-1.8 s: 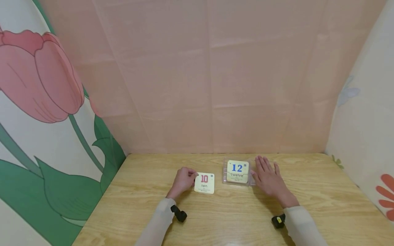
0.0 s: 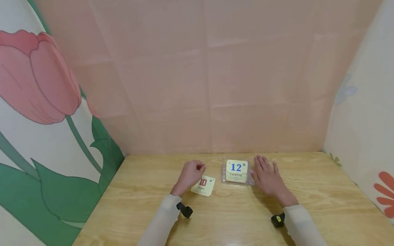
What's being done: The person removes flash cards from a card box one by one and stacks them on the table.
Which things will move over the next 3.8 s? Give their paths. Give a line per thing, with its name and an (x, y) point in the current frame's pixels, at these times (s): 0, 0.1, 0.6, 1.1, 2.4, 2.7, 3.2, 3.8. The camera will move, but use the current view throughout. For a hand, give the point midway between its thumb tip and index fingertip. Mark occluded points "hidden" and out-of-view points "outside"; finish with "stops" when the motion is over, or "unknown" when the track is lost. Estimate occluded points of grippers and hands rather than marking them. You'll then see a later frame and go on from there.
left hand: (213, 166) (215, 166) (221, 164) (227, 161) (239, 163) stops

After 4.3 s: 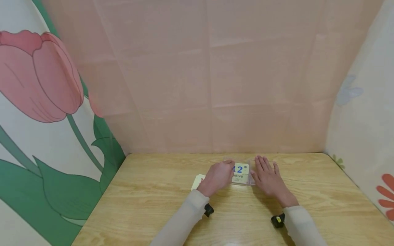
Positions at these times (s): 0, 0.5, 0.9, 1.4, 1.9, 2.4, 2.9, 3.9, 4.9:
flash card with blue 12 (twelve): (239, 173) (238, 173) (237, 173) (238, 173) (238, 171) (238, 169) (234, 164) (220, 160) (205, 174)
left hand: (242, 167) (239, 165) (239, 165) (239, 165) (239, 163) (237, 161) (233, 158) (218, 153) (204, 166)

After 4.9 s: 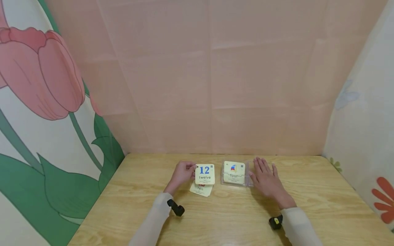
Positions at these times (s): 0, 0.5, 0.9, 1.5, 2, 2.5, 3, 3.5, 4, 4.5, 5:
flash card with blue 12 (twelve): (205, 174) (202, 175) (202, 178) (203, 179) (201, 179) (201, 181) stops
left hand: (204, 166) (201, 171) (201, 174) (202, 175) (201, 175) (200, 174) (198, 174) (203, 169) (209, 165) (215, 162) (224, 159)

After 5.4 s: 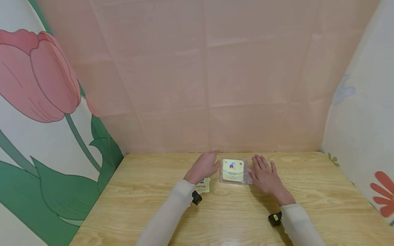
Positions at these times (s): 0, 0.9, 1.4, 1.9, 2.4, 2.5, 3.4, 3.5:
left hand: (228, 156) (237, 162) (238, 164) stops

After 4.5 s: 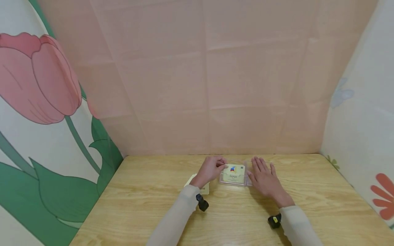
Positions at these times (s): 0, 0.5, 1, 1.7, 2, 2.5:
flash card with sailboat 4 (four): (233, 174) (234, 172) (234, 169) (227, 162) (223, 162) (215, 165)
left hand: (235, 166) (235, 165) (234, 161) (226, 156) (221, 155) (213, 157)

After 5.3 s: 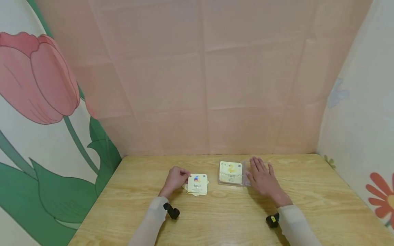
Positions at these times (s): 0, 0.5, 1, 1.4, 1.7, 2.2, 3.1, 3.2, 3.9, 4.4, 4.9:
left hand: (197, 175) (196, 174) (196, 171) (201, 168) (205, 165) (215, 163) (226, 160) (227, 159) (235, 163) stops

